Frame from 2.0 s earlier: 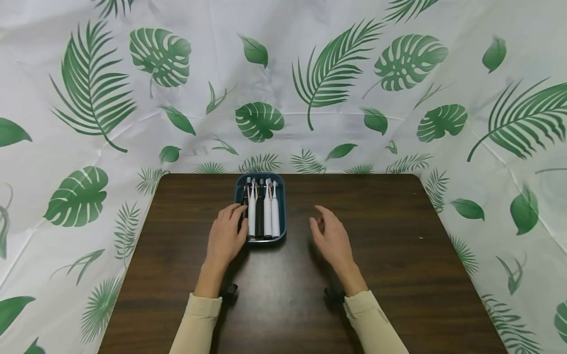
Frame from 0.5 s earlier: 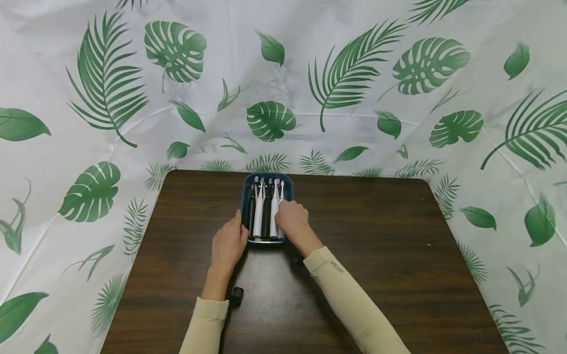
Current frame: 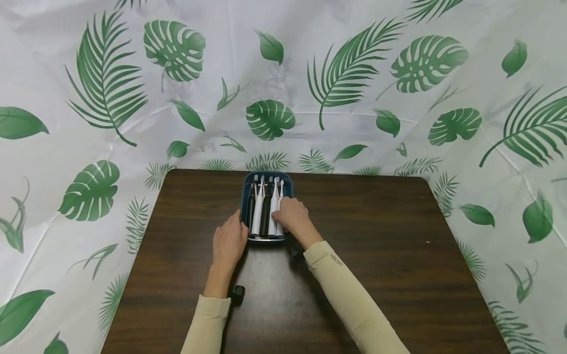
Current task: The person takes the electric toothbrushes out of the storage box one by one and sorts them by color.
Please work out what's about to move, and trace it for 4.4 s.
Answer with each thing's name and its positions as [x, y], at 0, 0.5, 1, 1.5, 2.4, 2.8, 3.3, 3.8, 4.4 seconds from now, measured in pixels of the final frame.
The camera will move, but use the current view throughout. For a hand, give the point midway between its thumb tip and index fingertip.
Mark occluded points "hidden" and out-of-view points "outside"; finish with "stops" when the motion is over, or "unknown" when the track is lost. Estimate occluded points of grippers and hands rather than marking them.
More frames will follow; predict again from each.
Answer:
white electric toothbrush: [281, 206] [280, 205] [280, 197] [284, 183] [301, 165] [310, 164] [312, 167] stops
right hand: [281, 214] [281, 215] [283, 208] [287, 194] [303, 170] [311, 168] [313, 171] stops

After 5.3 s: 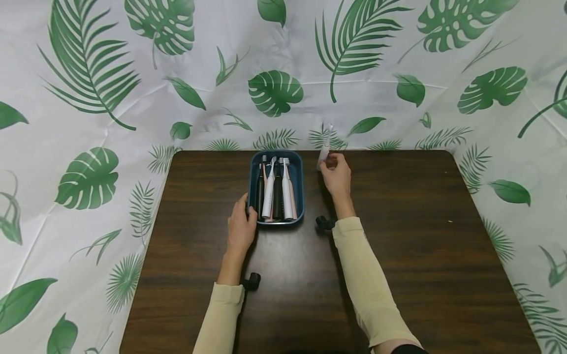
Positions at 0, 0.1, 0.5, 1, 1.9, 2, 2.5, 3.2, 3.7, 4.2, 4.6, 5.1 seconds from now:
white electric toothbrush: [287, 191] [287, 191] [287, 191] [287, 191] [287, 191] [287, 191] [285, 189] [284, 193] [284, 189] [290, 172] [302, 160] [312, 157]
right hand: [327, 159] [329, 161] [333, 167] [319, 170] [289, 184] [288, 187] [289, 188] [284, 201] [286, 200] [292, 186] [303, 174] [313, 168]

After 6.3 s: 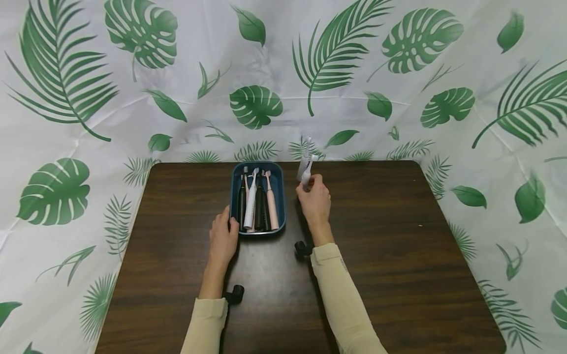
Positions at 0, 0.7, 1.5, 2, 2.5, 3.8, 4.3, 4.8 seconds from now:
right hand: [307, 182] [306, 181] [304, 191] [295, 192] [270, 195] [249, 202] stops

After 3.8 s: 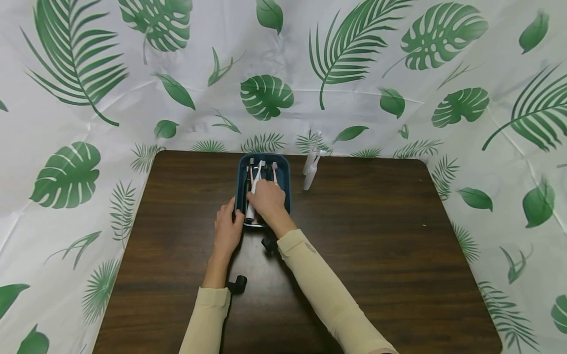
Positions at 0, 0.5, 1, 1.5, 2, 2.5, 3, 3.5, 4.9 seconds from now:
white electric toothbrush: [254, 192] [253, 188] [253, 185] [255, 176] [258, 170] [268, 166] [283, 165] [300, 173] [316, 188]
right hand: [256, 195] [255, 195] [255, 192] [256, 181] [260, 175] [270, 171] [286, 169] [301, 179] [315, 192]

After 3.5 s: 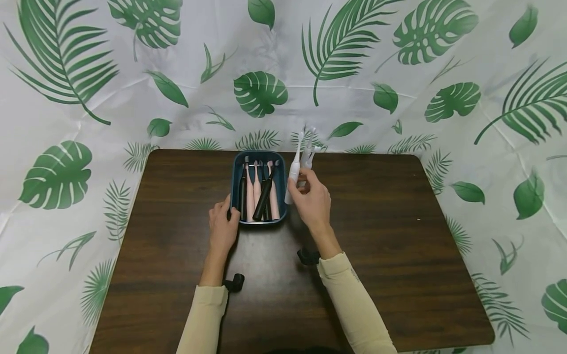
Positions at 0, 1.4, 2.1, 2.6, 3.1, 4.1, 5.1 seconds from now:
white electric toothbrush: [295, 170] [311, 185] stops
right hand: [295, 176] [310, 189] [308, 191] [308, 194] [305, 203] [269, 195] [263, 198]

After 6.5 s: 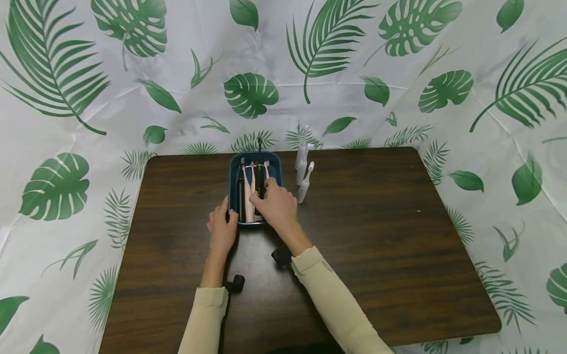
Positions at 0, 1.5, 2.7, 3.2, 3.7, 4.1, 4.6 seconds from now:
black electric toothbrush: [260, 178] [320, 191] [326, 166] [320, 159] stops
right hand: [262, 191] [317, 201] [325, 171] [321, 164] [321, 160] [319, 159] [321, 169]

